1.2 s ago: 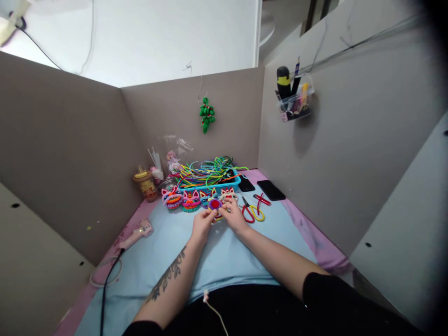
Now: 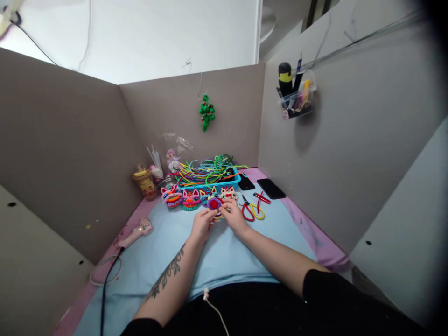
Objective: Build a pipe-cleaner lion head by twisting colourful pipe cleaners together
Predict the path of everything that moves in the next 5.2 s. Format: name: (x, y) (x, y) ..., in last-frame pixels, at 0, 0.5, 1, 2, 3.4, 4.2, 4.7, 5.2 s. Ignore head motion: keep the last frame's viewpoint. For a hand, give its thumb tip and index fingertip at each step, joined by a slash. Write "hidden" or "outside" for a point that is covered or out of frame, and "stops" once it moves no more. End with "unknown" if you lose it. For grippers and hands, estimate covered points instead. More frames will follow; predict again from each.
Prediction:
red, purple and yellow pipe-cleaner lion head piece: (215, 205) (210, 205) (209, 202) (195, 199) (213, 205) (210, 204) (204, 201) (203, 200)
left hand: (219, 210)/(215, 215) (215, 208)/(213, 215) (210, 205)/(210, 209) (200, 201)/(198, 207) (214, 210)/(212, 215) (212, 208)/(212, 212) (207, 205)/(208, 207) (204, 204)/(205, 205)
right hand: (220, 208)/(221, 211) (223, 206)/(222, 203) (217, 211)/(217, 210) (232, 201)/(228, 201) (223, 205)/(227, 204) (226, 203)/(222, 203) (222, 213)/(218, 205) (207, 251)/(204, 256)

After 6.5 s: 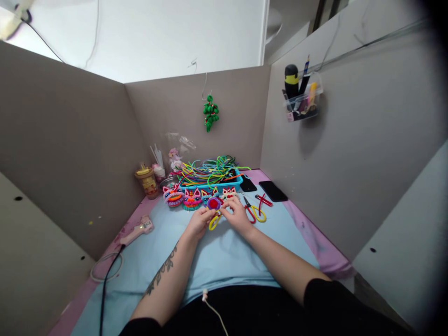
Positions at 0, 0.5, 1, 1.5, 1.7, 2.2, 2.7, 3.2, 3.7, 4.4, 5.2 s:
left hand: (216, 211)/(216, 213) (217, 210)/(216, 214) (217, 210)/(214, 216) (216, 208)/(214, 214) (217, 208)/(215, 215) (218, 209)/(215, 216) (217, 207)/(217, 213) (218, 208)/(215, 216) (217, 208)/(213, 209) (215, 206)/(215, 211) (222, 214)/(224, 221)

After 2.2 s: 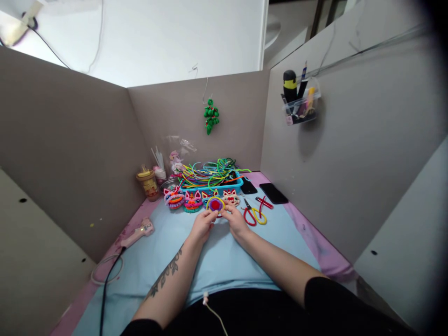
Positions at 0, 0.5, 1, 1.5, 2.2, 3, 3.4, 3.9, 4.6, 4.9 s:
left hand: (219, 211)/(216, 218) (218, 209)/(218, 215) (219, 210)/(216, 219) (218, 211)/(214, 212) (216, 209)/(216, 214) (223, 216)/(225, 223) (223, 216)/(225, 220) (214, 207)/(214, 219) (216, 209)/(211, 203) (217, 209)/(213, 203)

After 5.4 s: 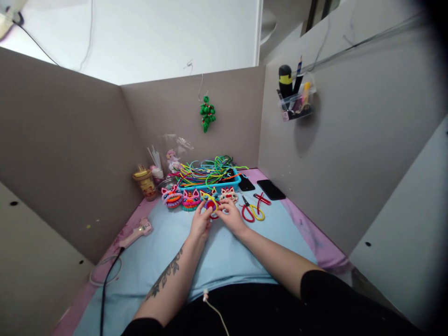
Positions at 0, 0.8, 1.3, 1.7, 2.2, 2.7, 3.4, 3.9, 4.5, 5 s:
red, purple and yellow pipe-cleaner lion head piece: (211, 206) (212, 203) (216, 206) (217, 208) (219, 202) (215, 203) (211, 205) (210, 205) (213, 204) (214, 203)
right hand: (216, 211)/(217, 212) (218, 207)/(220, 210) (223, 204)/(225, 209) (222, 205)/(222, 209) (224, 201)/(223, 206) (229, 200)/(226, 199) (235, 199)/(230, 197) (226, 202)/(226, 203) (226, 200)/(227, 203) (219, 212)/(217, 210)

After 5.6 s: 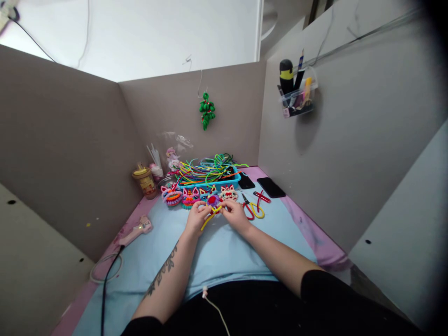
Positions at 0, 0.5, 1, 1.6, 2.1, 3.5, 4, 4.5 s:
right hand: (221, 208)/(218, 208) (214, 219)/(208, 215) (211, 236)/(201, 241) (218, 207)/(216, 207) (220, 204)/(220, 203) (217, 211)/(215, 208) (233, 196)/(229, 195) (217, 208)/(217, 205)

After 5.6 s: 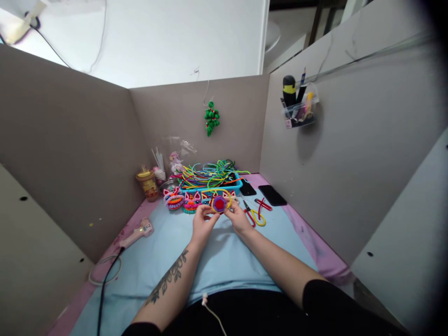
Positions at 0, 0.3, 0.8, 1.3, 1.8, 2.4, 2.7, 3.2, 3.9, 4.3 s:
left hand: (219, 214)/(210, 209) (217, 213)/(207, 209) (216, 211)/(208, 209) (218, 212)/(216, 204) (218, 213)/(217, 206) (219, 213)/(215, 207) (218, 213)/(215, 207) (215, 211)/(211, 207) (217, 206)/(214, 200) (210, 203)/(209, 199)
right hand: (223, 208)/(221, 204) (223, 210)/(221, 207) (222, 211)/(224, 211) (221, 212)/(223, 213) (223, 210)/(225, 213) (224, 208)/(228, 211) (224, 208)/(227, 212) (232, 204)/(233, 200) (227, 209)/(223, 207) (226, 204)/(223, 204)

